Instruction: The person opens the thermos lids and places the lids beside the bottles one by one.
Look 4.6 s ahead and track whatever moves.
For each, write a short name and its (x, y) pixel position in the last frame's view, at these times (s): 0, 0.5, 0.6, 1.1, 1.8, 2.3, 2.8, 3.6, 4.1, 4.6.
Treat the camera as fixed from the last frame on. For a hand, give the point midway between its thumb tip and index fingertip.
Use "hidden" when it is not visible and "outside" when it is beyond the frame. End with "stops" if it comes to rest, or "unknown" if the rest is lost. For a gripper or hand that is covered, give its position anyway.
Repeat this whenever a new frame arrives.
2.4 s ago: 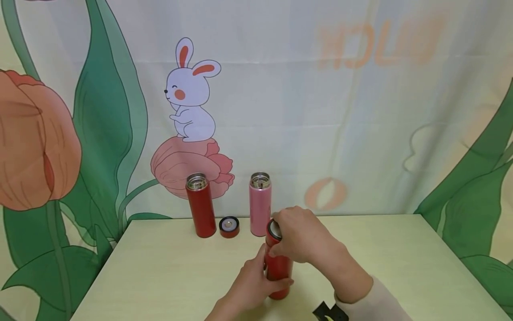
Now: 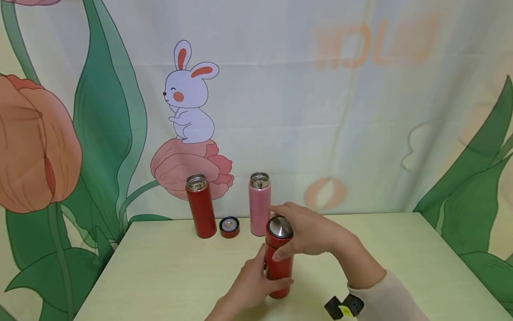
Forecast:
right hand: (263, 224) (269, 231) (268, 233) (268, 234) (268, 232) (268, 231) (269, 227) (271, 229) (267, 226) (267, 232)

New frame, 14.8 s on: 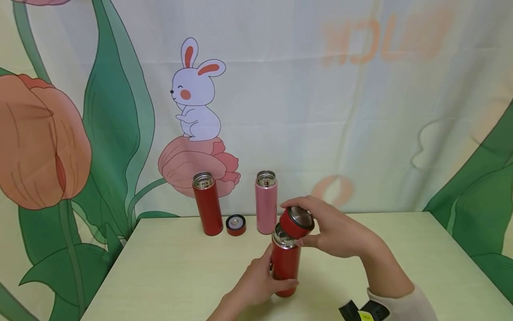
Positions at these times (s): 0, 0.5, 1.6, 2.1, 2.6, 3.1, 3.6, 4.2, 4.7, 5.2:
red thermos lid with steel top: (297, 222) (309, 226) (312, 257) (313, 262) (315, 262) (314, 265) (315, 265) (313, 269) stops
right hand: (280, 218) (292, 221) (294, 247) (294, 252) (297, 253) (298, 258) (299, 258) (299, 261) stops

